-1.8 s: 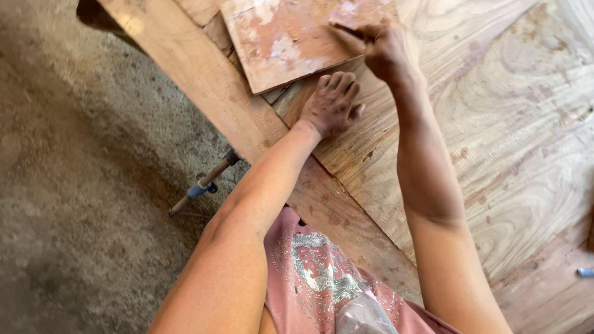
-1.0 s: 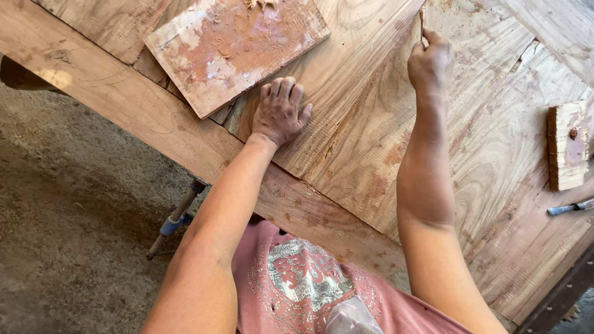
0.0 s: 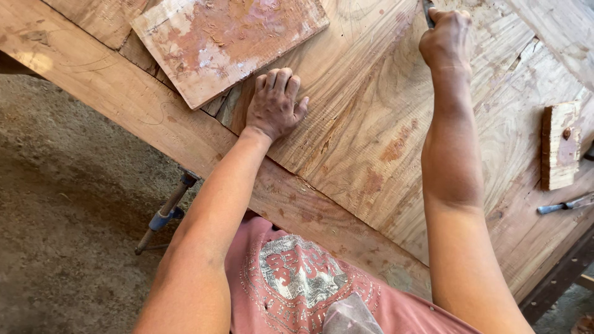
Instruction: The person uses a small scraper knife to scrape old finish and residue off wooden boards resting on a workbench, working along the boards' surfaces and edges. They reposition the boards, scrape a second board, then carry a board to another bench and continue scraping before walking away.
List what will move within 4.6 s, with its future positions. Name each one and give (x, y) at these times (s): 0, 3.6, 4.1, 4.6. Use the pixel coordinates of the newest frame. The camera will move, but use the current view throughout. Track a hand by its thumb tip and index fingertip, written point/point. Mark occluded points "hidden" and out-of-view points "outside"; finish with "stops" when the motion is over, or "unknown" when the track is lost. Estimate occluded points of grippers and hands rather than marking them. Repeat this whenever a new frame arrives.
small scraper knife: (429, 13) hidden hidden outside

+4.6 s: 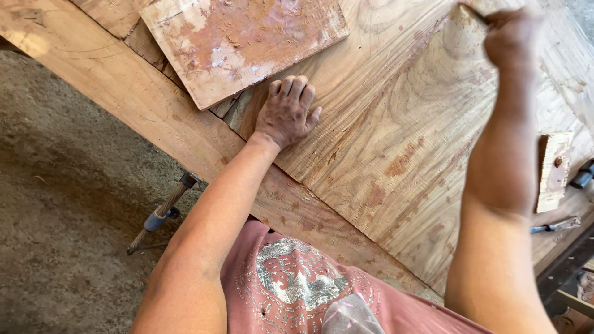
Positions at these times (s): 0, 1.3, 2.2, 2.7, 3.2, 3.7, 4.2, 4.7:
small scraper knife: (478, 16) (433, 68) (423, 12) (452, 12) (481, 12) (443, 60) (392, 138) (322, 209)
right hand: (498, 22)/(486, 16) (431, 78)/(430, 79) (435, 21)/(445, 15) (436, 1)/outside (488, 8)/outside (450, 62)/(445, 49) (396, 149)/(394, 146) (330, 222)/(331, 214)

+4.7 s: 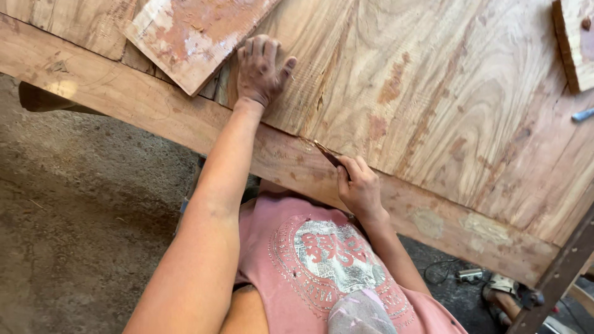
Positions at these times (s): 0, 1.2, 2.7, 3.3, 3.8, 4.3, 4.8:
small scraper knife: (330, 157) (305, 174) (217, 117) (190, 142) (171, 134) (217, 104) (214, 84)
small putty-stained wooden board: (198, 32) (198, 32) (198, 32) (198, 32) (198, 32) (198, 32) (206, 15)
left hand: (293, 55)/(277, 46) (196, 233)/(194, 236) (63, 249)/(61, 240) (102, 145)/(89, 117) (37, 91)/(27, 70) outside (147, 66)/(141, 27)
right hand: (342, 168)/(341, 159) (316, 181)/(315, 175) (219, 129)/(224, 123) (190, 151)/(197, 145) (167, 142)/(176, 140) (209, 113)/(220, 109) (201, 79)/(206, 90)

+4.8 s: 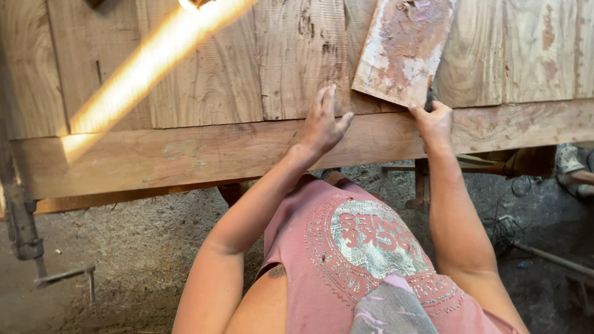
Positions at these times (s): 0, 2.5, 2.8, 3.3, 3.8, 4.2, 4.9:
small scraper knife: (430, 96) (554, 83) (410, 75) (377, 47) (509, 84) (497, 98) (478, 121)
small putty-stained wooden board: (405, 45) (353, 67) (352, 69) (351, 66) (332, 47) stops
left hand: (351, 113)/(332, 84) (343, 143)/(338, 122) (343, 143)/(339, 119) (342, 141)/(338, 120) (342, 142)/(338, 121) (341, 138)/(338, 117) (341, 100)/(335, 82)
right hand: (409, 99)/(415, 107) (534, 102)/(538, 94) (423, 85)/(421, 76) (389, 50)/(370, 34) (514, 102)/(540, 83) outside (484, 127)/(481, 126)

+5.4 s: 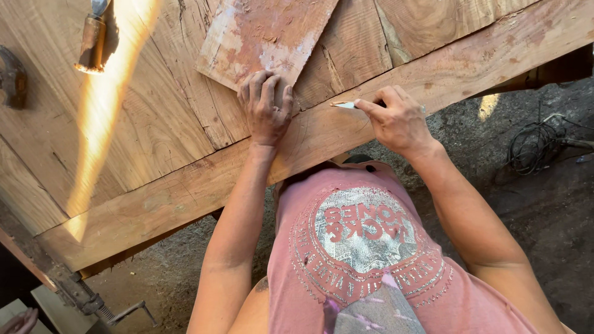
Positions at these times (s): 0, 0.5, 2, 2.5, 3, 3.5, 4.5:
small scraper knife: (353, 106) (364, 95) (371, 103) (341, 116) (381, 72) (340, 93) (368, 71)
left hand: (288, 89)/(278, 77) (286, 88)/(276, 78) (285, 92)/(276, 79) (285, 87)/(275, 76) (289, 117)/(266, 98) (285, 131)/(256, 116) (297, 132)/(283, 122)
right hand: (371, 111)/(357, 104) (384, 99)/(372, 95) (366, 120)/(370, 104) (350, 128)/(344, 114) (389, 87)/(386, 73) (343, 103)/(344, 91) (362, 83)/(374, 76)

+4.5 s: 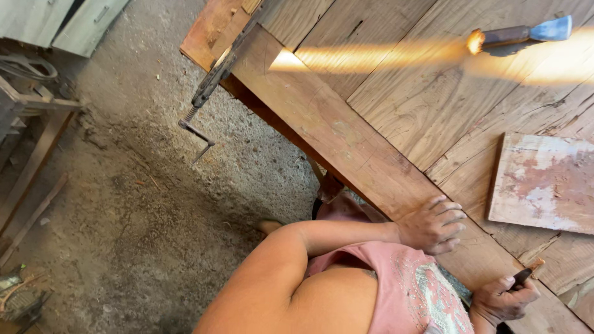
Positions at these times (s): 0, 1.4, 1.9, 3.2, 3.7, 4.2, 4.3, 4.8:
small scraper knife: (524, 275) (526, 271) (524, 271) (513, 276) (508, 304) (504, 281) (499, 288) (537, 293)
left hand: (457, 243)/(460, 226) (453, 238)/(456, 227) (437, 211)/(441, 202) outside (448, 231)/(459, 214) (453, 236)/(468, 222) (457, 237)/(472, 221) (463, 225)/(474, 208)
right hand: (511, 274)/(518, 280) (511, 273)/(521, 277) (509, 272)/(520, 277) (502, 275)/(512, 278) (496, 308)/(509, 308) (489, 286)/(501, 279) (497, 294)/(510, 285) (521, 298)/(538, 291)

